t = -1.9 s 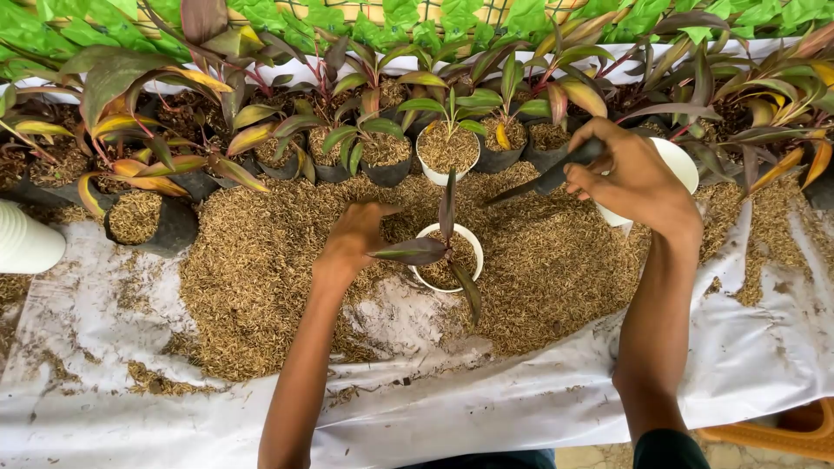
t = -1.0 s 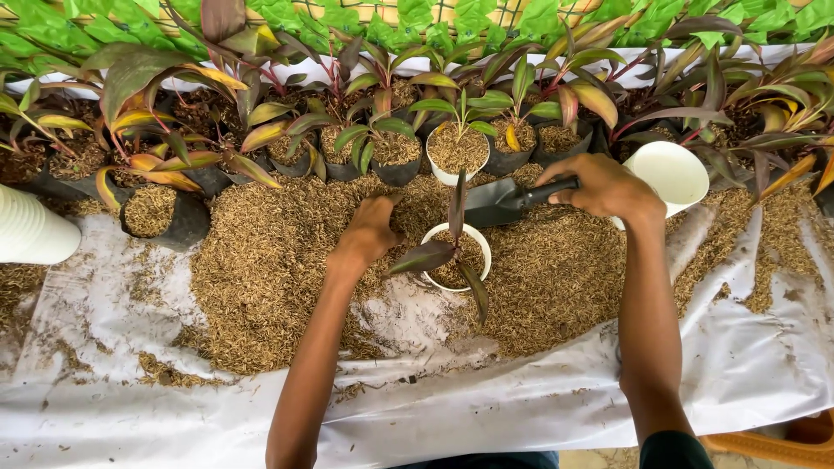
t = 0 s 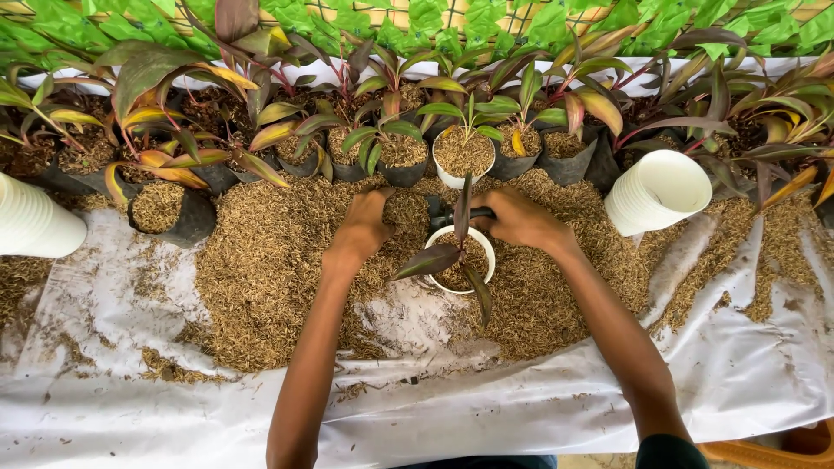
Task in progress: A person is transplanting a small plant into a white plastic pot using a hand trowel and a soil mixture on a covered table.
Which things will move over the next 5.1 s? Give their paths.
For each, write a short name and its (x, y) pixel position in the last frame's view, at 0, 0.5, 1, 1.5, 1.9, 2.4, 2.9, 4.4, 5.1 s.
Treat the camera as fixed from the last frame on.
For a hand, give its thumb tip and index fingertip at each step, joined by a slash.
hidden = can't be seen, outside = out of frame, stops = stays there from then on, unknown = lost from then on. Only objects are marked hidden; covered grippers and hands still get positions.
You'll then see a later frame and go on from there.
black hand trowel: (446, 211) (439, 219) (451, 202) (488, 194) (503, 198) (513, 200) (523, 206) (517, 201) (513, 203)
left hand: (388, 237)/(394, 196) (403, 255)/(412, 202) (409, 239)/(420, 169) (424, 244)/(439, 186) (429, 240)/(442, 194) (423, 241)/(441, 208) (413, 236)/(446, 202) (433, 250)/(447, 240) (436, 246)/(440, 240)
right hand: (481, 230)/(463, 219) (472, 232)/(454, 224) (477, 200)/(460, 188) (531, 193)/(508, 181) (545, 190)/(525, 179) (554, 191)/(534, 177) (563, 200)/(546, 185) (548, 187)/(535, 165) (535, 197)/(527, 180)

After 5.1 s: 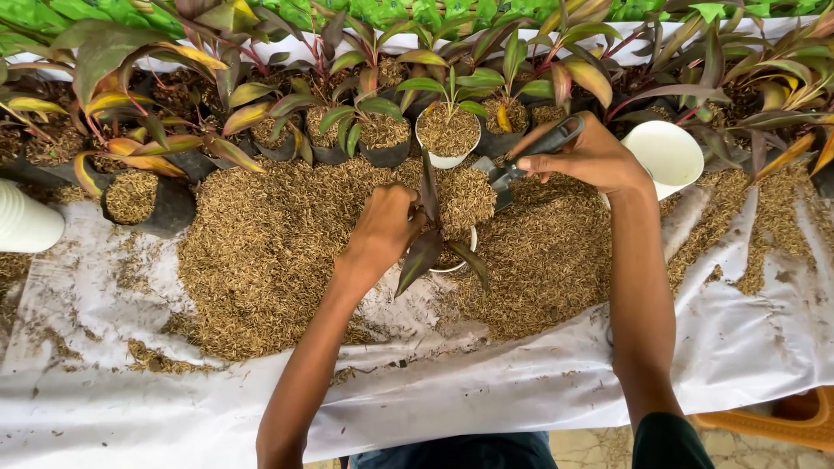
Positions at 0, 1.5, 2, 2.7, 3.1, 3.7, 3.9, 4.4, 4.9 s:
black hand trowel: (495, 180) (496, 187) (497, 188) (499, 186) (500, 183) (526, 181) (537, 178) (542, 159) (575, 147)
left hand: (419, 227)/(423, 221) (403, 249)/(402, 234) (398, 248)/(406, 241) (392, 251)/(404, 241) (390, 253)/(400, 245) (408, 236)/(408, 228) (418, 229)/(421, 221) (415, 236)/(420, 222) (383, 212)/(393, 179)
right hand: (518, 173)/(510, 156) (514, 175)/(508, 160) (520, 173)/(512, 157) (520, 170)/(514, 158) (523, 167)/(517, 156) (538, 150)/(535, 143) (543, 145)/(540, 138) (558, 126)/(557, 118) (577, 153)/(579, 135)

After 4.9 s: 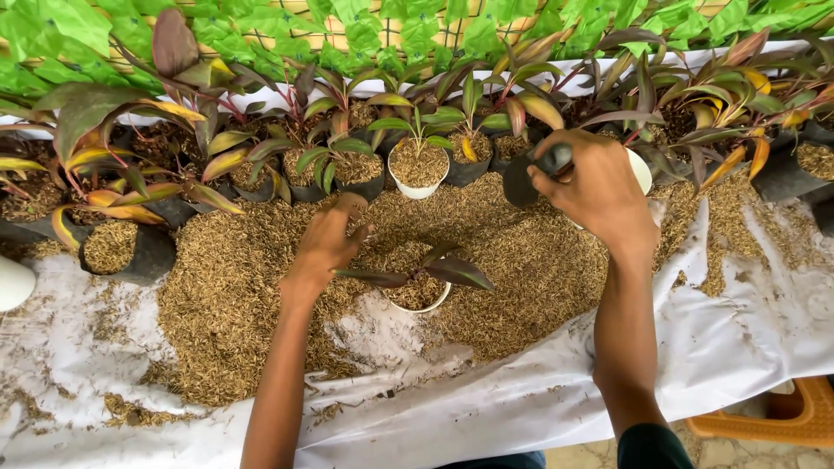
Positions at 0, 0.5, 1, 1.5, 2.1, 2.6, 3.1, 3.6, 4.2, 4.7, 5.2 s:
black hand trowel: (532, 173) (519, 183) (518, 175) (515, 177) (502, 178) (503, 196) (469, 194) (455, 196) (508, 199) (445, 223) (403, 233)
left hand: (361, 244)/(369, 213) (389, 238)/(392, 199) (393, 237)/(394, 196) (407, 235)/(393, 192) (408, 234)/(396, 200) (401, 234)/(397, 207) (397, 227)/(396, 213) (413, 223)/(400, 218) (396, 241)/(403, 213) (373, 258)/(401, 215) (377, 263)/(401, 224)
right hand: (534, 178)/(535, 162) (523, 194)/(507, 176) (531, 188)/(515, 169) (530, 191)/(512, 183) (505, 196)/(499, 192) (521, 205)/(506, 194) (489, 216)/(471, 212) (483, 223)/(463, 222) (539, 198)/(531, 178) (471, 225)/(455, 217) (428, 240)/(411, 231)

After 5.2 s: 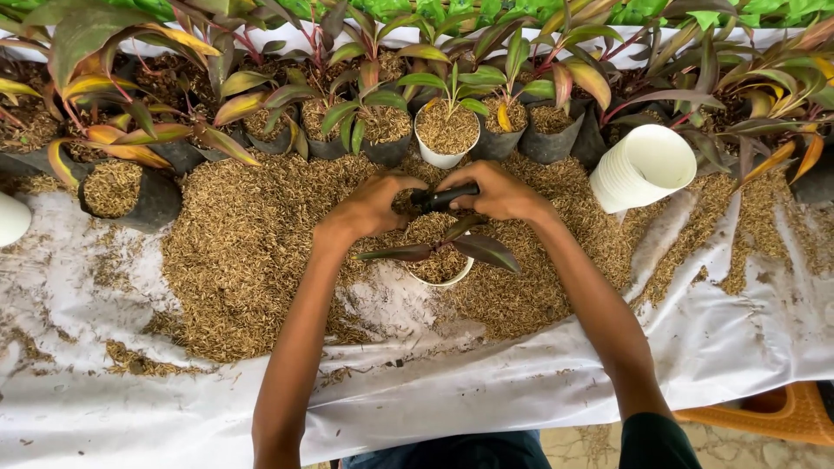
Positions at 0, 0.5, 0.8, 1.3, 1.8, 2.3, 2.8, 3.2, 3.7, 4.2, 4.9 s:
black hand trowel: (427, 201) (482, 181) (504, 176) (502, 176) (498, 171) (490, 179) (502, 179) (514, 178) (519, 177) (526, 188) (493, 180)
white pot with purple-leaved plant: (438, 250) (438, 250) (438, 250) (438, 250) (438, 250) (438, 250) (435, 252) (436, 254) (435, 244) (429, 225) (428, 226)
left hand: (400, 230)/(428, 191) (412, 218)/(425, 207) (440, 221)/(455, 213) (467, 223)/(468, 225) (469, 232)/(476, 239) (438, 224)/(449, 240) (429, 276)/(439, 246) (428, 299)/(445, 243) (431, 284)/(438, 231) (440, 259)/(425, 213) (439, 261)/(423, 216)
right hand: (453, 210)/(435, 200) (532, 183)/(505, 171) (554, 179)/(531, 164) (545, 178)/(524, 161) (538, 173)/(517, 160) (530, 179)/(506, 166) (546, 173)/(525, 163) (560, 170)/(540, 160) (566, 170)/(547, 161) (574, 177)/(554, 170) (503, 160)/(503, 145)

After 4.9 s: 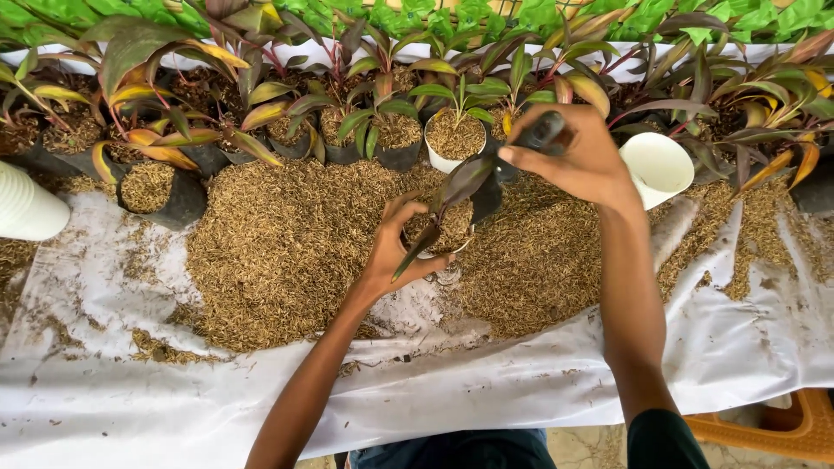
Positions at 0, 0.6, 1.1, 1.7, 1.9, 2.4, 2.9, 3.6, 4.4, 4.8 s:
black hand trowel: (498, 180) (506, 198) (500, 227) (497, 224) (513, 226) (509, 221) (489, 221) (491, 215) (500, 246) (503, 236)
white pot with purple-leaved plant: (437, 225) (445, 234) (442, 246) (441, 251) (446, 246) (448, 245) (447, 244) (450, 241) (451, 238) (450, 231)
left hand: (447, 258)/(432, 216) (458, 262)/(442, 221) (457, 273)/(441, 230) (462, 269)/(450, 231) (463, 269)/(450, 233) (461, 272)/(450, 235) (459, 271)/(449, 232) (463, 269)/(454, 231) (464, 270)/(454, 233) (471, 268)/(452, 216)
right hand: (507, 162)/(507, 148) (489, 138)/(511, 193) (501, 195)/(516, 243) (478, 207)/(496, 244) (527, 199)/(540, 247) (535, 205)/(536, 243) (496, 203)/(505, 244) (487, 197)/(508, 241) (469, 225)/(495, 261) (475, 227)/(484, 248)

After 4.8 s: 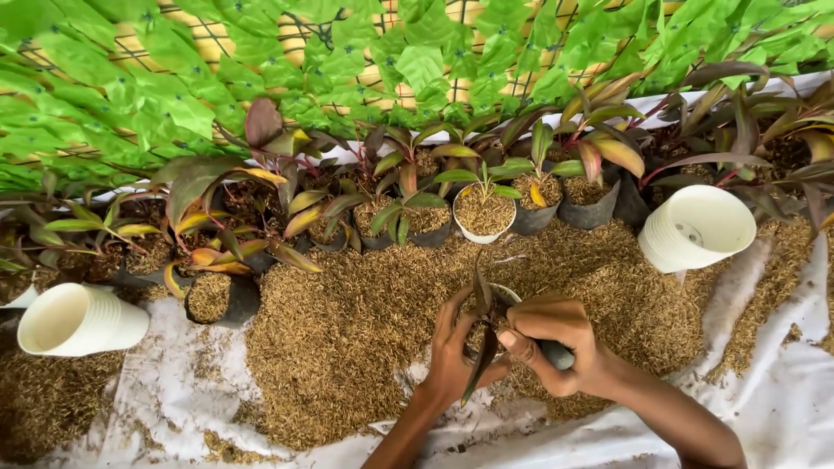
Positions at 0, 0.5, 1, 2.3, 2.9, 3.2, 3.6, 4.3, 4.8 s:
black hand trowel: (541, 345) (535, 326) (524, 364) (543, 344) (540, 300) (552, 310) (537, 307) (534, 295) (536, 295)
left hand: (514, 358)/(488, 303) (514, 352)/(489, 304) (517, 351)/(492, 310) (514, 354)/(496, 315) (508, 357)/(500, 318) (508, 357)/(495, 313) (509, 361)/(483, 294) (512, 361)/(501, 316) (514, 364)/(501, 322)
right hand: (510, 340)/(523, 357) (514, 325)/(532, 347) (494, 356)/(517, 378) (503, 334)/(532, 364) (546, 279)/(564, 310) (578, 289)/(591, 326) (539, 286)/(562, 322) (546, 266)/(552, 287) (566, 260)/(566, 280)

